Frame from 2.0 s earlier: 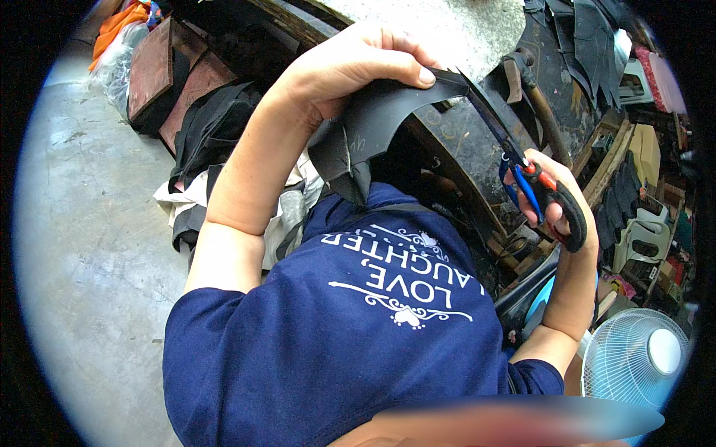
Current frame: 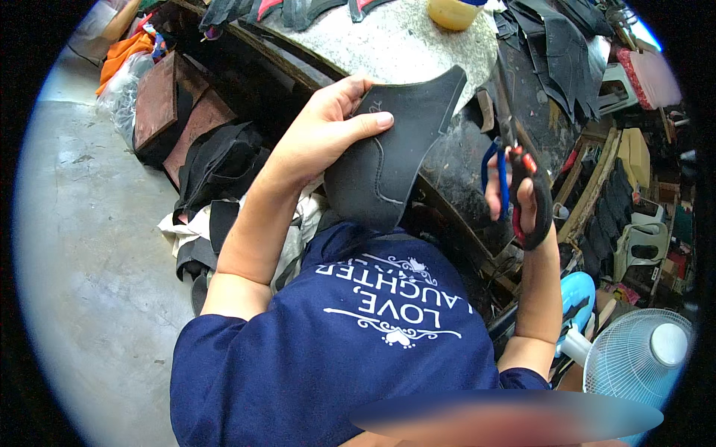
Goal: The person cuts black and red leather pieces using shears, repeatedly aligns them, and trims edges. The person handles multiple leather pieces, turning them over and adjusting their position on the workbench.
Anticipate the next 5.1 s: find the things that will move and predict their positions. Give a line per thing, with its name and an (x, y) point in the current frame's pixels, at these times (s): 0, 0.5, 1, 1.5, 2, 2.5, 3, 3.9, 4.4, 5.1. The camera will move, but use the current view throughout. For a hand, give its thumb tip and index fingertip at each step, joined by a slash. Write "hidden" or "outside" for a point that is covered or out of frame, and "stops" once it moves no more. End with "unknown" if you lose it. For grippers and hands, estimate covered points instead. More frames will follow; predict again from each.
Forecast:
black leather shoe piece: (386, 151) (399, 160) (403, 162) (394, 155) (355, 162) (418, 148) (486, 175) (488, 185) stops
shears with blue and black-red handles: (510, 151) (491, 160) (490, 162) (518, 150) (537, 99) (542, 103) (549, 108) stops
wooden-handled hammer: (488, 106) (488, 106) (488, 106) (488, 106) (488, 106) (531, 93) (543, 110) stops
left hand: (393, 118)/(395, 88) (399, 127)/(406, 100) (405, 133)/(407, 104) (379, 116)/(382, 85) (246, 98)/(261, 20) (366, 110)/(368, 57) (470, 164)/(470, 134) (429, 143)/(440, 125) (425, 141)/(433, 127) (419, 134)/(425, 125)
right hand: (522, 173)/(492, 150) (512, 202)/(473, 170) (509, 201)/(473, 172) (545, 171)/(509, 158) (542, 112)/(557, 104) (532, 106)/(537, 85) (524, 168)/(521, 156) (528, 172)/(528, 171) stops

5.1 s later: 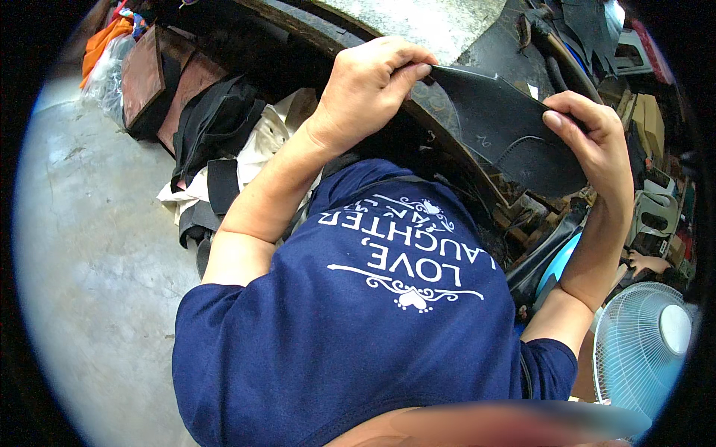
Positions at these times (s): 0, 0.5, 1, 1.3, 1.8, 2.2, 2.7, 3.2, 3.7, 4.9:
black leather shoe piece: (506, 129) (512, 132) (517, 137) (512, 140) (509, 140) (501, 140) (488, 121) (487, 122) (449, 92) (444, 104)
left hand: (425, 69)/(432, 60) (435, 71)/(448, 58) (455, 80)/(463, 65) (456, 89)/(462, 75) (471, 92)/(475, 82) (481, 97)/(482, 88) (467, 83)/(464, 73) (458, 55)/(461, 60) (344, 24)/(347, 24) (440, 65)/(437, 51)
right hand: (544, 117)/(547, 112) (549, 122)/(550, 110) (549, 128)/(551, 116) (543, 127)/(546, 113) (536, 125)/(537, 113) (513, 115)/(520, 97) (486, 96)/(496, 85) (476, 76)/(479, 66) (508, 119)/(518, 90) (471, 51)/(457, 49)

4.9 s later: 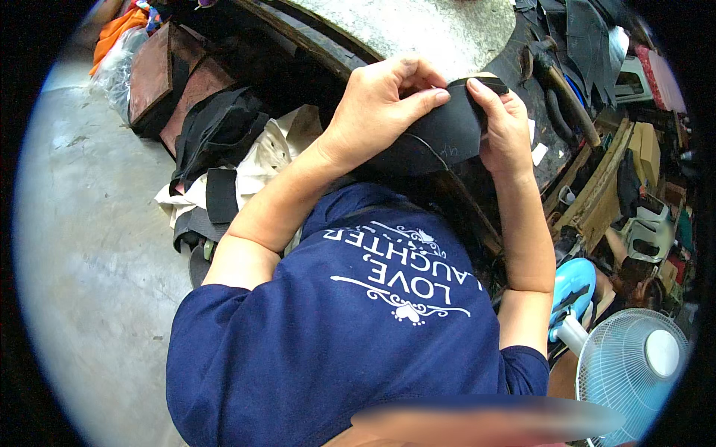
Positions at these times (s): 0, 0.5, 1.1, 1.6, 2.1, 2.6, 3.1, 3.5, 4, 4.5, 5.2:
black leather shoe piece: (442, 134) (439, 121) (421, 132) (425, 124) (427, 129) (431, 128) (429, 132) (431, 134) (448, 129) (388, 108) (391, 117)
wooden-handled hammer: (559, 87) (559, 87) (559, 87) (559, 87) (559, 87) (559, 87) (559, 87) (559, 87) (559, 87) (555, 76) (513, 31)
left hand: (442, 97)/(439, 82) (432, 86)/(436, 73) (427, 98)/(429, 87) (435, 91)/(437, 83) (445, 86)/(445, 75) (456, 83)/(455, 71) (463, 77)/(462, 69) (467, 76)/(467, 68) (460, 83)/(461, 77) (380, 79)/(381, 81) (390, 78)/(388, 83)
right hand: (472, 83)/(459, 80) (453, 101)/(442, 88) (446, 110)/(433, 102) (448, 104)/(433, 95) (449, 103)/(439, 104) (455, 100)/(448, 99) (454, 102)/(454, 112) (453, 103)/(452, 109) (479, 99)/(473, 103) (555, 81)/(564, 68) (512, 50)/(513, 33)

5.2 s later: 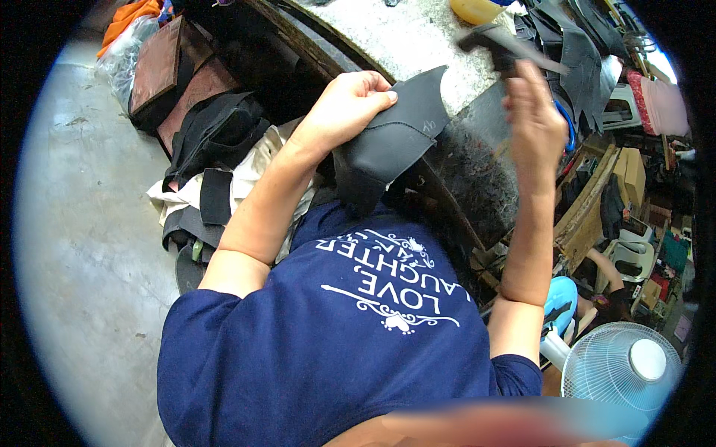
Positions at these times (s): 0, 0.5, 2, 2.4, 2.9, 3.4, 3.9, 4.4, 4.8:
black leather shoe piece: (392, 134) (395, 140) (410, 138) (417, 80) (422, 26) (429, 37) (418, 47) (466, 80) (475, 126)
wooden-handled hammer: (512, 61) (467, 84) (487, 85) (565, 81) (473, 83) (517, 101) (518, 138) (519, 124) (519, 124)
left hand: (394, 96)/(391, 101) (404, 98)/(401, 102) (379, 171)/(394, 150) (379, 63)/(387, 41) (404, 24)/(379, 34) (404, 21)/(400, 5) (409, 33)/(413, 17) (447, 140)/(481, 123) (415, 91)/(421, 75)
right hand: (510, 78)/(512, 62) (479, 96)/(486, 76) (489, 100)/(494, 86) (566, 102)/(565, 82) (481, 92)/(486, 74) (520, 118)/(527, 102) (518, 149)/(528, 127) (525, 109)/(542, 80) (497, 150)/(520, 125)

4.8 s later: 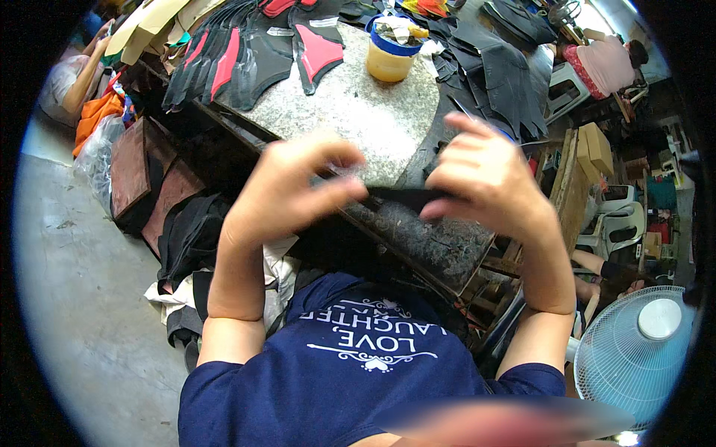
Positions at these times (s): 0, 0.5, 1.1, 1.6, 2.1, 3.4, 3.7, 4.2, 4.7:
black leather shoe piece: (405, 198) (497, 82) hidden hidden hidden hidden hidden hidden hidden
shears with blue and black-red handles: (486, 135) (486, 135) (486, 135) (486, 135) (486, 135) (486, 135) (486, 135) (492, 131) (439, 215)
black and red leather shoe piece: (317, 34) (317, 34) (317, 34) (315, 42) (336, 110) (384, 210) (361, 215) (365, 212) (357, 235)
left hand: (345, 183)/(348, 166) (339, 133)/(340, 123) (286, 72)/(283, 49) (292, 74)/(285, 54) (286, 74)/(272, 55) (326, 152)/(328, 136) (351, 169)/(344, 145) (365, 169)/(367, 145) (374, 180)/(384, 155)
right hand: (433, 211)/(448, 180) (492, 56)/(507, 39) (327, 85)/(330, 45) (324, 93)/(328, 80) (374, 216)/(363, 177) (427, 280)/(415, 271) (450, 249)/(443, 238) (510, 158)/(510, 136) (458, 237)/(436, 222)

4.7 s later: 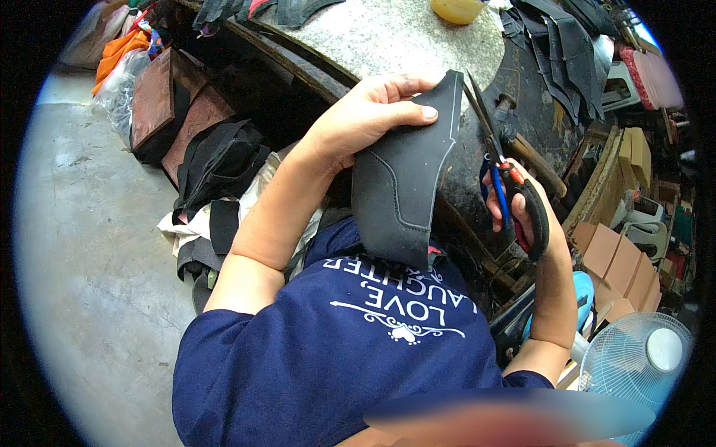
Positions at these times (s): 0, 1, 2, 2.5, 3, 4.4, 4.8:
shears with blue and black-red handles: (500, 168) (499, 181) (492, 200) (487, 177) (519, 147) (482, 172) (483, 161)
black and red leather shoe piece: (405, 173) (397, 157) (375, 161) (409, 158) (475, 112) (378, 82) (375, 82)
left hand: (436, 114)/(446, 92) (421, 97)/(423, 80) (408, 101)/(423, 78) (362, 45)/(377, 45) (457, 148)/(450, 116) (359, 104)/(378, 102) (349, 98)/(364, 97)
right hand: (519, 197)/(488, 177) (531, 204)/(488, 197) (540, 238)/(488, 222) (466, 215)/(470, 181) (486, 180)/(499, 136) (507, 214)/(488, 180) (508, 205)/(494, 165)

